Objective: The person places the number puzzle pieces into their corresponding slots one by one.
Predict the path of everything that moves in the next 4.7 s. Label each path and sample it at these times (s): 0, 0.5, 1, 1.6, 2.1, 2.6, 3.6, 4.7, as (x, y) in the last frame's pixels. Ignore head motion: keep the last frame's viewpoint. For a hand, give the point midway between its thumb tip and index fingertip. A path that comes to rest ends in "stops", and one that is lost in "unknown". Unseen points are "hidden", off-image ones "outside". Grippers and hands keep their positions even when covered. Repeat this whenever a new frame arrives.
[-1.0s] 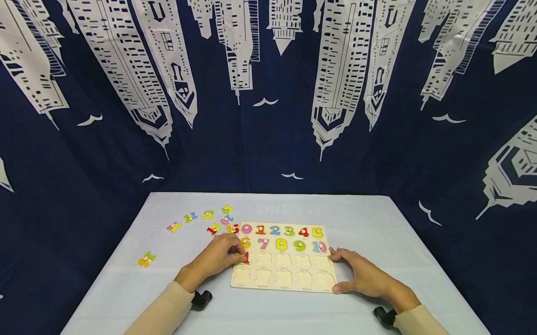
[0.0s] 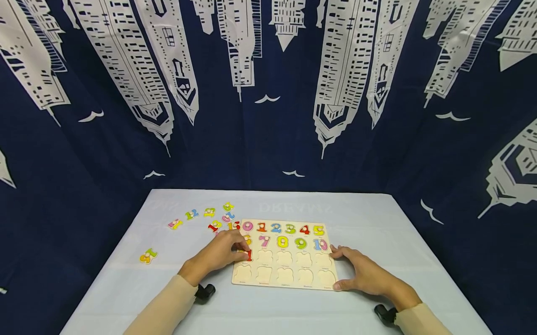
green and blue number 12 piece: (192, 214) (192, 214) (192, 213) (195, 219) (196, 220) (212, 220) (263, 256) (266, 255)
left hand: (254, 254) (224, 221) (201, 213) (201, 217) (200, 219) (217, 220) (269, 255) (271, 254)

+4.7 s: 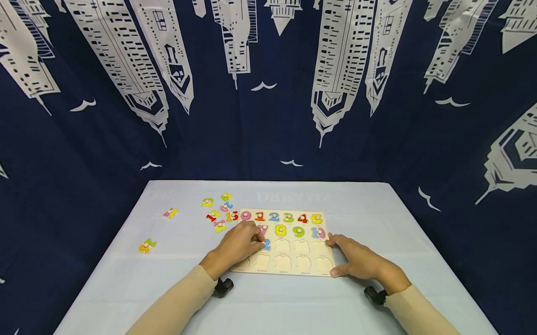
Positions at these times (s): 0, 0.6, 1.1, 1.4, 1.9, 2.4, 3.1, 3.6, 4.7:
yellow and green number 13 piece: (207, 202) (207, 202) (207, 202) (209, 202) (210, 204) (216, 201) (243, 209) (269, 228) (284, 246)
left hand: (269, 244) (249, 214) (222, 201) (217, 201) (215, 202) (225, 200) (252, 209) (276, 229) (292, 245)

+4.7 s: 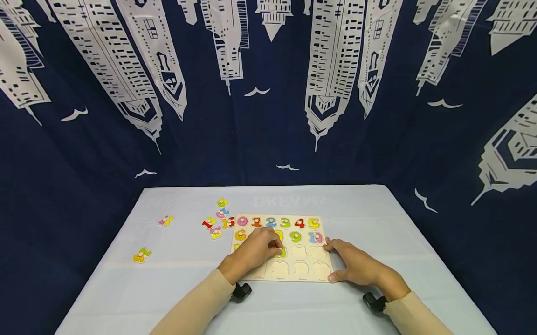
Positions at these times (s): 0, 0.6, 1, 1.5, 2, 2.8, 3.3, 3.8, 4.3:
pink and yellow number 14 piece: (216, 233) (216, 233) (216, 233) (216, 233) (217, 234) (218, 240) (222, 238) (240, 236) (270, 242)
left hand: (288, 250) (287, 251) (286, 252) (265, 237) (223, 230) (224, 239) (227, 239) (244, 237) (275, 243)

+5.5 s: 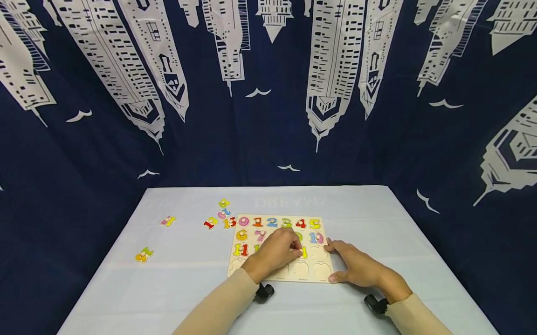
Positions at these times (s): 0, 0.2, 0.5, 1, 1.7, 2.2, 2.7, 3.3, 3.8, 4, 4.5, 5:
orange and red number 15 piece: (230, 222) (230, 222) (230, 222) (230, 222) (230, 223) (230, 224) (230, 225) (233, 221) (257, 227) (269, 231) (298, 241) (315, 253)
left hand: (307, 252) (307, 252) (306, 252) (297, 245) (253, 222) (237, 223) (236, 224) (238, 220) (265, 226) (277, 230) (305, 240) (321, 250)

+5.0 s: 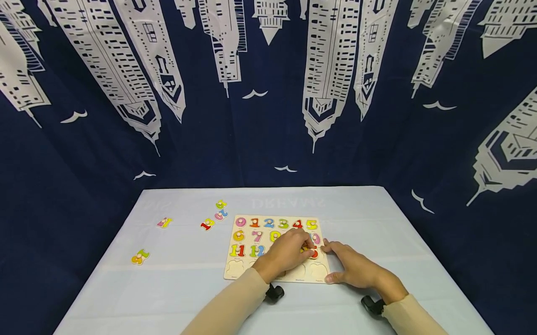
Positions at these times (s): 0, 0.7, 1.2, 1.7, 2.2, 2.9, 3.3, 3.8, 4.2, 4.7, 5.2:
green and orange number 16 piece: (140, 256) (140, 256) (140, 256) (140, 256) (140, 256) (138, 258) (136, 259) (143, 258) (146, 263) (169, 251) (209, 248)
left hand: (318, 251) (322, 253) (322, 253) (320, 257) (279, 248) (176, 250) (147, 257) (158, 256) (153, 261) (177, 250) (218, 250)

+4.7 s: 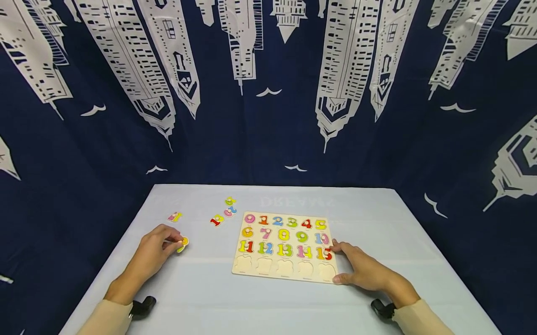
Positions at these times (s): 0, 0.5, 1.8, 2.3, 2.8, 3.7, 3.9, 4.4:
green and orange number 16 piece: (180, 245) (220, 244) (244, 267) stops
left hand: (188, 244) (228, 246) (253, 267) (253, 267) (231, 235) (178, 218) (180, 216) (191, 219)

